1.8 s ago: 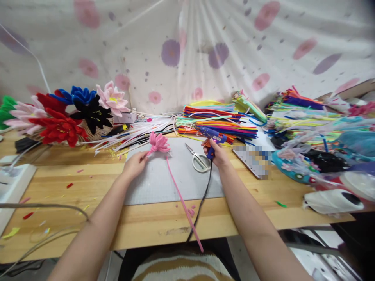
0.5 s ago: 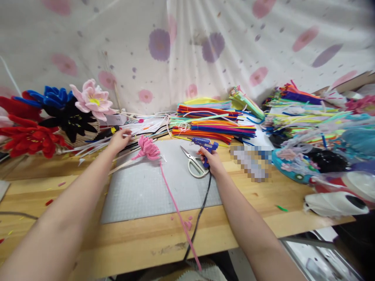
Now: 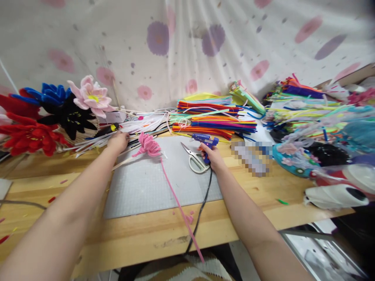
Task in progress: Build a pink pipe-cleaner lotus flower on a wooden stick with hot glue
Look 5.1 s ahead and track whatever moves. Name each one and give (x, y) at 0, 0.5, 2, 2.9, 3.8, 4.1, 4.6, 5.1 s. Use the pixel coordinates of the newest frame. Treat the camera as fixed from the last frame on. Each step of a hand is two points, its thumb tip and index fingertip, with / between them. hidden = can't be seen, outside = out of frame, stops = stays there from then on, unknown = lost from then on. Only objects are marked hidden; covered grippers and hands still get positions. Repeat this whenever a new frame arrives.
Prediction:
pink pipe-cleaner lotus on wooden stick: (148, 146) (148, 146) (148, 146) (148, 146) (148, 146) (148, 146) (142, 137) (142, 141)
blue hot glue gun: (206, 144) (205, 143) (197, 144) (190, 146) (206, 131) (211, 133) (189, 143) (163, 150)
translucent hot glue stick: hidden hidden (152, 156) (160, 158) (189, 133) (200, 135) (224, 139) (199, 137)
right hand: (202, 144)/(200, 148) (201, 143)/(200, 147) (195, 150)/(199, 144) (189, 153)/(195, 146) (201, 135)/(206, 133) (205, 136)/(205, 134) (184, 147)/(182, 152) (158, 156)/(167, 161)

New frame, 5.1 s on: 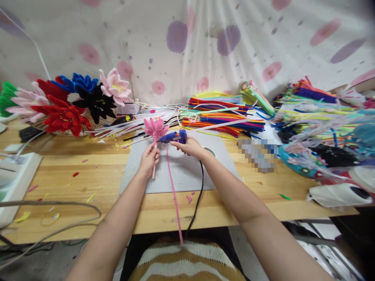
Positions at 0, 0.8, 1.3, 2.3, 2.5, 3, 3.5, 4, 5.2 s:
pink pipe-cleaner lotus on wooden stick: (155, 130) (158, 130) (158, 130) (157, 129) (155, 128) (145, 126) (145, 126) (147, 126) (156, 131)
blue hot glue gun: (175, 138) (174, 138) (175, 137) (177, 134) (181, 132) (219, 140) (219, 141) stops
long pink pipe cleaner: (175, 196) (175, 196) (175, 196) (175, 196) (175, 196) (175, 196) (175, 196) (175, 196) (159, 145)
translucent hot glue stick: (210, 128) (208, 124) (209, 125) (211, 127) (216, 128) (240, 143) (239, 142) stops
left hand: (159, 148)/(158, 144) (159, 149)/(158, 142) (159, 148)/(158, 141) (158, 148)/(157, 142) (156, 148)/(155, 142) (151, 144)/(149, 140) (153, 145)/(150, 140) (154, 147)/(152, 140) (155, 145)/(159, 148)

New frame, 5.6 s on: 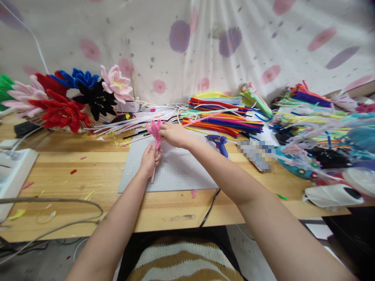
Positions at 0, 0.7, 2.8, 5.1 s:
pink pipe-cleaner lotus on wooden stick: (156, 130) (154, 129) (171, 118) (169, 120)
long pink pipe cleaner: (159, 143) (157, 142) (150, 148) hidden
left hand: (157, 143)/(159, 148) (159, 144)/(159, 147) (175, 140)/(174, 143) (172, 142)/(171, 141)
right hand: (161, 137)/(161, 137) (157, 137)/(157, 136) (155, 137)/(154, 138) (155, 137)/(152, 139)

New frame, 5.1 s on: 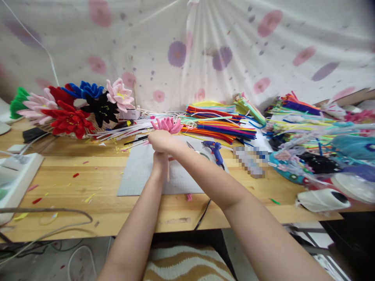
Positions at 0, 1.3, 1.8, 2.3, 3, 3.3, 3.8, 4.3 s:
pink pipe-cleaner lotus on wooden stick: (166, 127) (157, 124) (162, 127) (152, 130) (161, 128) (167, 129) (155, 130) (155, 137)
long pink pipe cleaner: hidden (162, 141) (156, 147) (157, 147) (166, 144) (172, 145) (170, 152) (170, 147)
left hand: (170, 148)/(168, 147) (164, 145)/(161, 144) (168, 143)/(169, 142) (161, 146)/(163, 148) (169, 149)/(166, 148) (172, 144)/(174, 146) (167, 144)/(169, 145) (171, 156)/(172, 156)
right hand: (154, 143)/(151, 145) (160, 150)/(156, 150) (165, 140)/(165, 143) (152, 139)/(150, 142) (166, 152)/(165, 152) (173, 152)/(175, 155) (170, 140)/(171, 142) (174, 146)/(175, 150)

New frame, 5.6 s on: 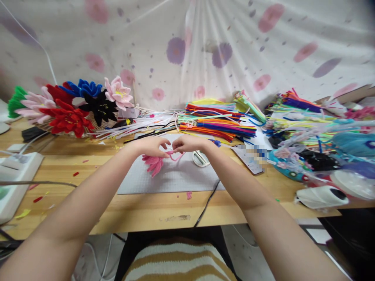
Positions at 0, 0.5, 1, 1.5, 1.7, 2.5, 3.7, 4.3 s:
pink pipe-cleaner lotus on wooden stick: (154, 162) (160, 158) (151, 159) (152, 164) (153, 168) (144, 164) stops
long pink pipe cleaner: (174, 157) (170, 146) (165, 147) (165, 146) (171, 147) (160, 151) (166, 152) (166, 153)
left hand: (167, 155)/(171, 147) (169, 152)/(167, 145) (162, 148)/(159, 146) (166, 156)/(165, 156) (167, 163)/(167, 162) (154, 151)/(152, 151) (161, 156)/(161, 158) (162, 157)/(163, 160)
right hand: (175, 152)/(176, 154) (172, 139)/(170, 137) (168, 149)/(168, 151) (164, 139)/(165, 138) (176, 142)/(176, 143) (167, 153)/(166, 155) (166, 150)/(168, 154) (169, 146)/(170, 150)

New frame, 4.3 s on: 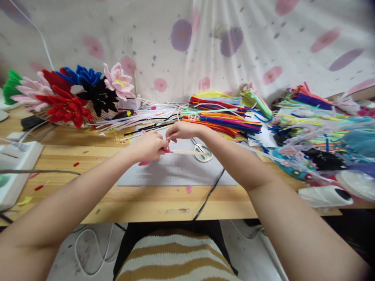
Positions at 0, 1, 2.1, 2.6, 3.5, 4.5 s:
pink pipe-cleaner lotus on wooden stick: (148, 157) (146, 157) (148, 161) (146, 160) (143, 164) (143, 158)
left hand: (163, 151)/(164, 153) (159, 143)/(156, 144) (159, 146)/(156, 147) (156, 144)/(154, 145) (158, 150)/(161, 144) (163, 150)/(162, 153)
right hand: (170, 140)/(171, 144) (168, 147)/(168, 154) (171, 137)/(169, 142) (170, 149)/(172, 155) (166, 149)/(167, 154) (172, 139)/(170, 143)

